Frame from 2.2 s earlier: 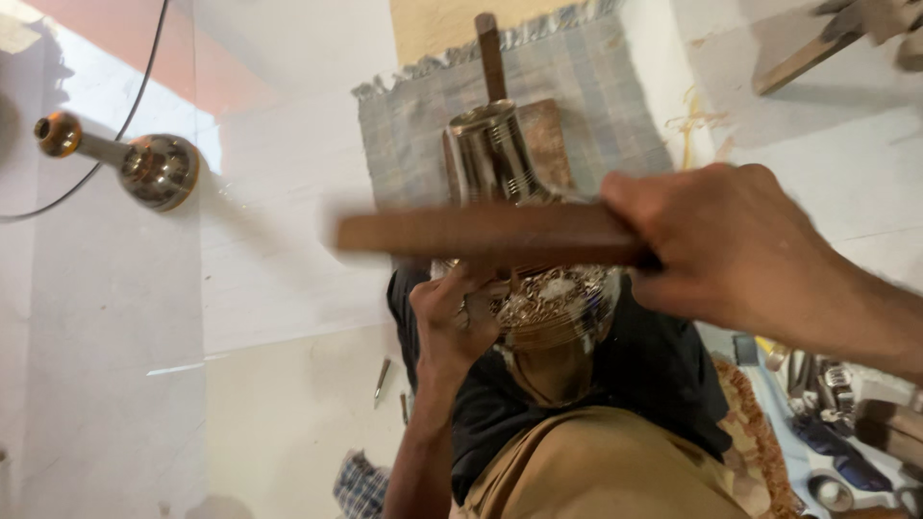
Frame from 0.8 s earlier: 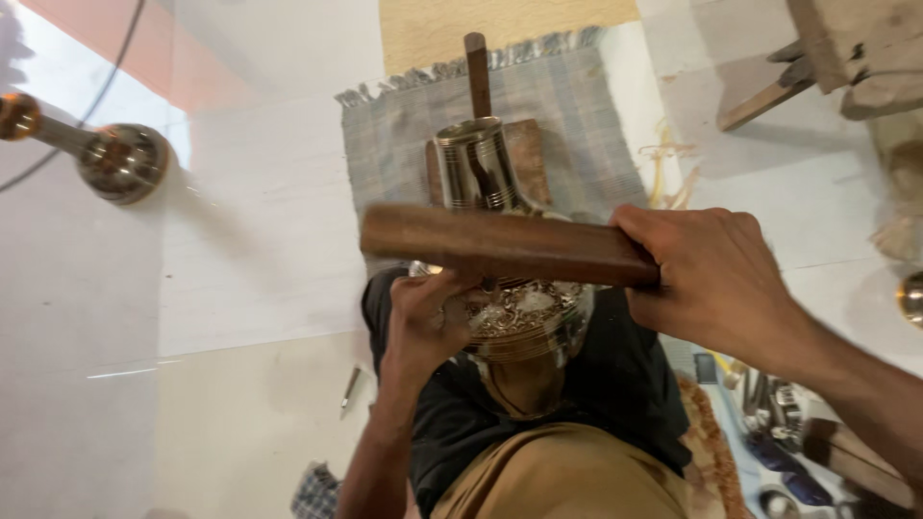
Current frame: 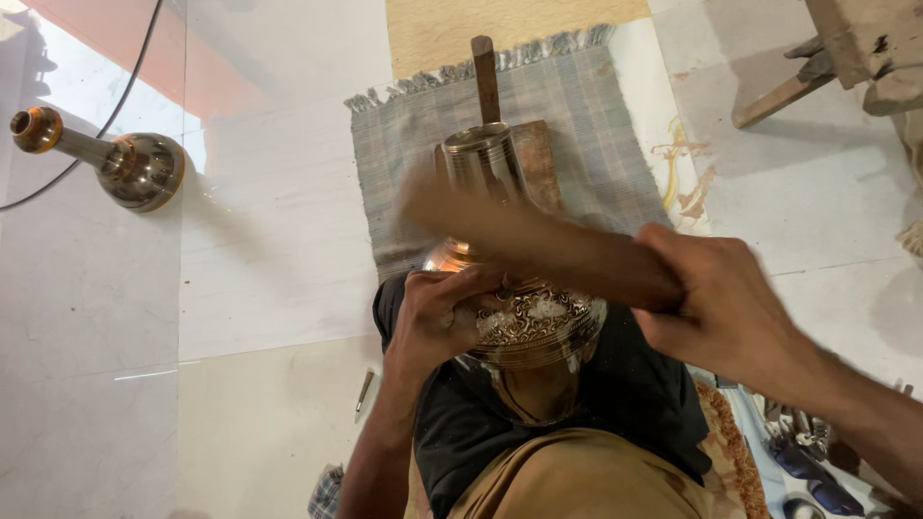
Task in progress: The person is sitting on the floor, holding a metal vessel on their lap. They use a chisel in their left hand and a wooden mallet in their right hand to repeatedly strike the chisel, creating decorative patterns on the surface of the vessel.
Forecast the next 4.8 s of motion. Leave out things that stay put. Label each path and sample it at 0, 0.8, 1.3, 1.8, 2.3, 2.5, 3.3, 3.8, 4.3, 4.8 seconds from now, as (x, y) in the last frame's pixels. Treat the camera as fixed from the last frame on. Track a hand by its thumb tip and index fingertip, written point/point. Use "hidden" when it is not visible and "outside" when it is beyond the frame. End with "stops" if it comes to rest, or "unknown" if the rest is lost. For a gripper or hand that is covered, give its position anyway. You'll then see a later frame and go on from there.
flat wooden mallet: (542, 248) (532, 162) (511, 116) (524, 150) (522, 192) (534, 178) (548, 201) (527, 221) (595, 165) (563, 222)
dark-handled chisel: (505, 284) (499, 265) (497, 268) (502, 269) (491, 273) (473, 250) (511, 265) stops
left hand: (462, 301)/(501, 270) (487, 270)/(500, 243) (483, 280)/(496, 244) (483, 284)/(494, 248) (477, 281)/(492, 251) (488, 272)/(476, 235) (478, 277)/(508, 243) (480, 282)/(510, 244) (473, 282)/(515, 248) (472, 288)/(510, 249)
right hand: (639, 319)/(641, 281) (620, 254)/(621, 228) (614, 247)/(614, 213) (619, 243)/(618, 218) (642, 264)/(634, 232) (606, 262)/(615, 235) (636, 265)/(629, 233) (621, 282)/(628, 257) (621, 280)/(630, 264) (633, 296)/(635, 267)

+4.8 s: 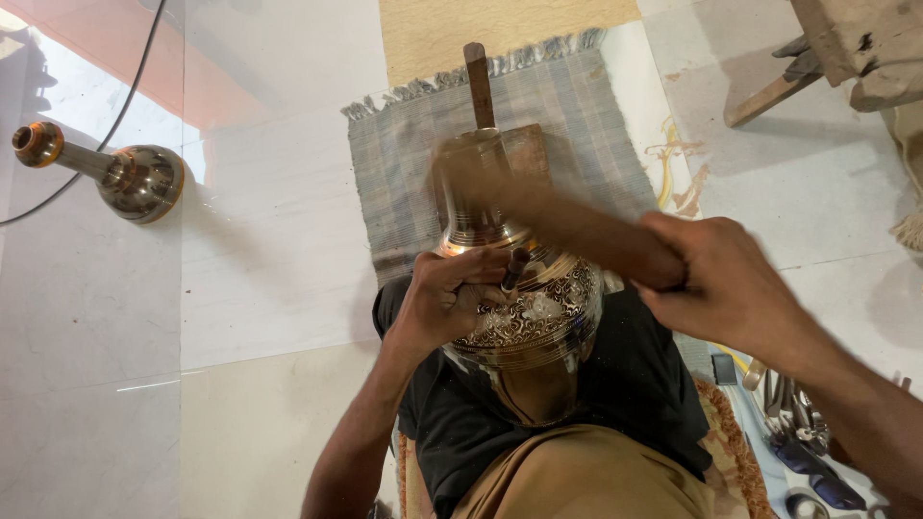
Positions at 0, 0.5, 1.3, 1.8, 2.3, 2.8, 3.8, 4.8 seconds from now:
flat wooden mallet: (562, 223) (549, 241) (621, 166) (668, 137) (651, 248) (664, 345) (656, 243) (635, 168)
dark-handled chisel: (513, 272) (513, 279) (525, 266) (531, 269) (374, 266) (359, 355) (556, 215) (556, 216)
left hand: (473, 290)/(510, 251) (470, 284)/(515, 261) (485, 272)/(524, 251) (482, 279)/(520, 250) (409, 279)/(406, 270) (380, 355)/(365, 351) (540, 242)/(553, 197) (537, 246)/(549, 211)
right hand: (633, 296)/(635, 267) (634, 304)/(640, 286) (626, 283)/(639, 268) (641, 278)/(646, 263) (646, 325)/(650, 304) (650, 377)/(654, 368) (685, 314)/(690, 243) (742, 200)/(672, 141)

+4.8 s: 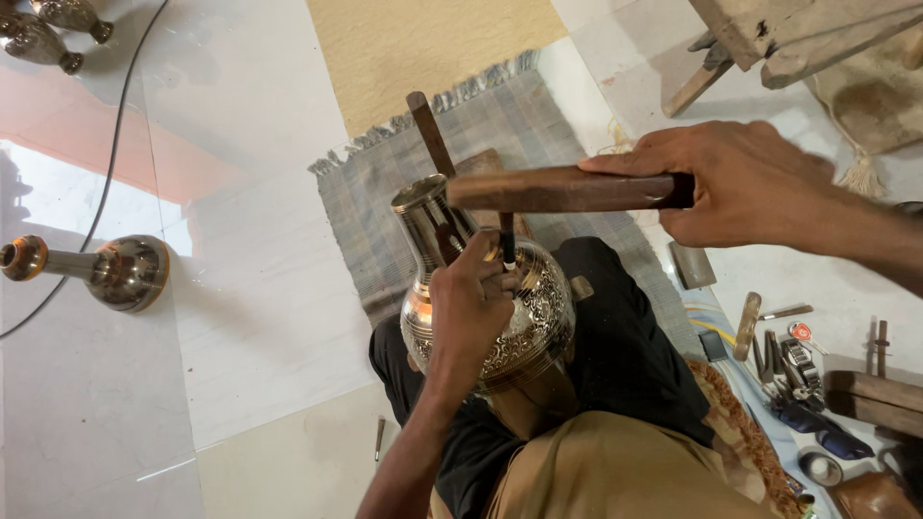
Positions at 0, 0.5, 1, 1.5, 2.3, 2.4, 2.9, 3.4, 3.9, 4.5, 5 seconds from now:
flat wooden mallet: (570, 190) (570, 183) (579, 170) (587, 194) (621, 205) (630, 156) (627, 219) (636, 198) (634, 218) (645, 218) (642, 207)
dark-handled chisel: (508, 244) (513, 249) (519, 248) (520, 250) (526, 253) (517, 257) (519, 256) (519, 258) (520, 244) (513, 244) (516, 254)
left hand: (495, 274)/(500, 240) (498, 285)/(506, 233) (504, 290)/(512, 238) (500, 293)/(514, 242) (503, 297)/(516, 249) (499, 298)/(511, 244) (496, 295)/(512, 255) (488, 304)/(512, 250) (483, 288)/(510, 242) (484, 293)/(502, 241) (489, 294)/(505, 248)
right hand: (669, 208)/(598, 161) (645, 228)/(582, 165) (655, 241)/(596, 181) (671, 238)/(624, 171) (696, 250)/(652, 177) (691, 253)/(649, 178) (700, 260)/(655, 185) (704, 271)/(671, 196) (704, 266)/(662, 201) (702, 269)/(667, 212) (690, 279)/(649, 207)

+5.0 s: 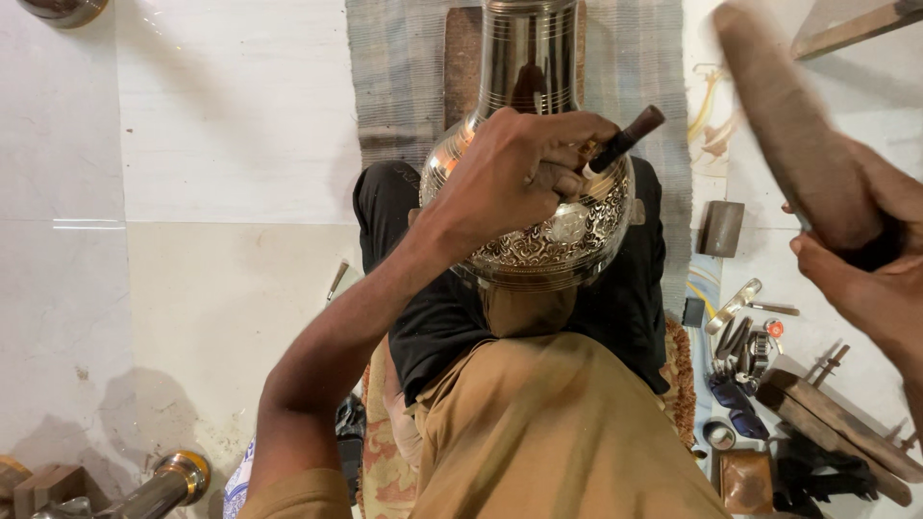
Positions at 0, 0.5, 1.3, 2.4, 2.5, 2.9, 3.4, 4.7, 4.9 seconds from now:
flat wooden mallet: (798, 141) (789, 157) (841, 195) (861, 192) (847, 157) (859, 199) (863, 202) (861, 225) (877, 252)
dark-handled chisel: (619, 144) (610, 145) (605, 142) (595, 139) (601, 142) (589, 146) (594, 145) (583, 166) (576, 162)
large engraved metal vase: (529, 187) (524, 184) (530, 180) (513, 179) (514, 177) (500, 177) stops
left hand: (556, 183)/(611, 130) (549, 182)/(603, 128) (547, 180)/(600, 129) (538, 167)/(584, 118) (538, 180)/(581, 127) (534, 179)/(577, 133) (528, 177)/(571, 136) (522, 191)/(568, 150) (521, 188)/(557, 141)
right hand: (799, 246)/(810, 145) (777, 253)/(797, 212) (793, 269)/(812, 226) (832, 260)/(845, 249) (840, 267)/(844, 259) (834, 275)/(843, 266) (825, 270)/(839, 267) (816, 281)/(829, 269) (828, 283)/(833, 265)

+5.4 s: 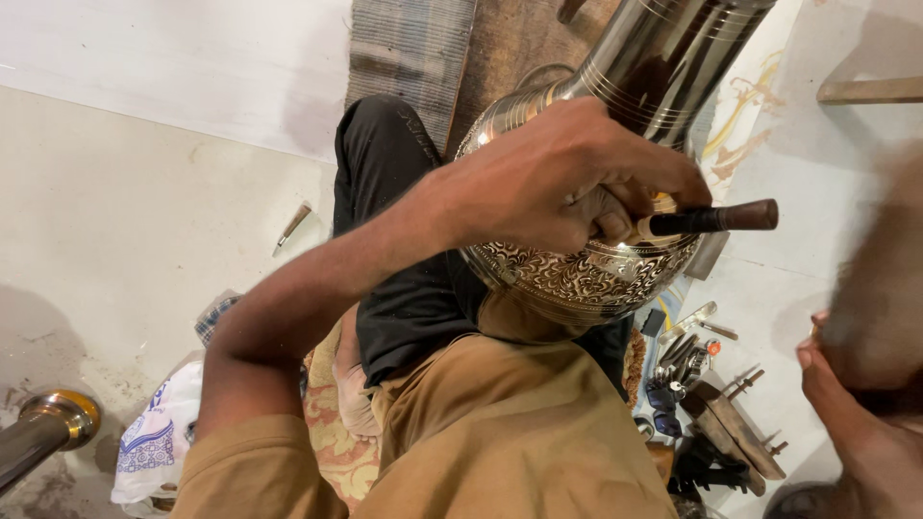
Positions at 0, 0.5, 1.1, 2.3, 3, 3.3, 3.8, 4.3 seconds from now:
flat wooden mallet: (877, 281) (822, 294) (853, 312) (891, 325) (902, 320) (858, 309) outside outside
dark-handled chisel: (704, 221) (701, 229) (706, 233) (691, 231) (685, 239) (687, 245) (682, 232) (684, 245)
large engraved metal vase: (591, 190) (612, 195) (639, 200) (625, 192) (609, 202) stops
left hand: (610, 213)/(708, 191) (598, 205)/(705, 196) (612, 212)/(713, 204) (606, 210)/(703, 202) (607, 216)/(697, 204) (614, 225)/(697, 223) (597, 211)/(692, 194) (600, 217)/(685, 218)
right hand: (802, 378)/(839, 333) (815, 381)/(841, 359) (815, 386)/(879, 324) (811, 391)/(842, 370) (833, 389)/(852, 361) (840, 374)/(862, 347) (861, 383)/(887, 354) (867, 391)/(894, 367)

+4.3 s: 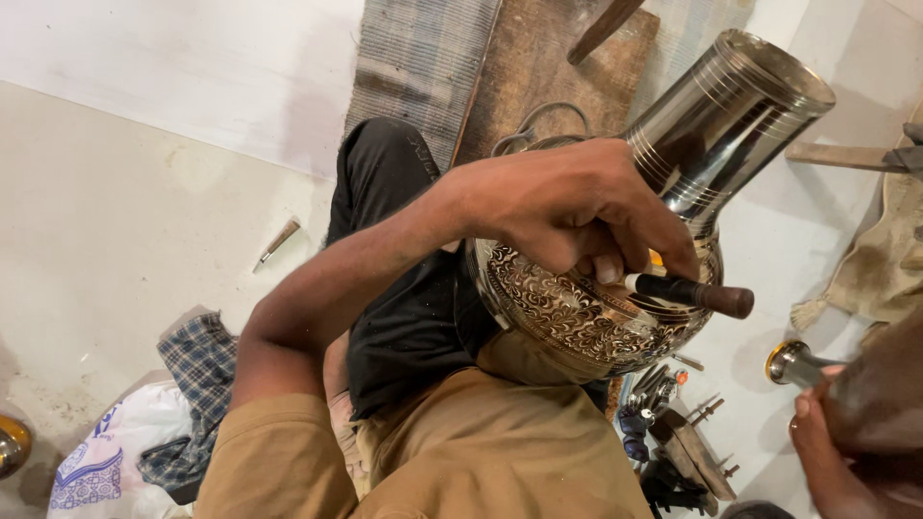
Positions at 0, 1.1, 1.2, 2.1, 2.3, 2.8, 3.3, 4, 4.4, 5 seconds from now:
flat wooden mallet: (878, 396) (789, 356) (871, 423) (892, 401) (898, 444) (914, 394) (883, 399) (841, 387) outside (833, 365)
dark-handled chisel: (681, 293) (652, 292) (657, 280) (650, 284) (649, 274) (647, 286) (638, 277) (633, 282) stops
left hand: (599, 257)/(685, 269) (599, 256)/(665, 273) (602, 252)/(688, 251) (592, 233)/(657, 260) (578, 235)/(669, 243) (589, 244)/(640, 266) (591, 224)/(649, 260) (583, 236)/(630, 269) stops
right hand: (799, 415)/(821, 394) (793, 407)/(815, 389) (805, 413)/(830, 395) (819, 428)/(828, 409) (833, 427)/(846, 402) (833, 435)/(854, 416) (828, 429)/(838, 405) (823, 427)/(874, 391) (826, 440)/(817, 420) (833, 424)/(835, 388)

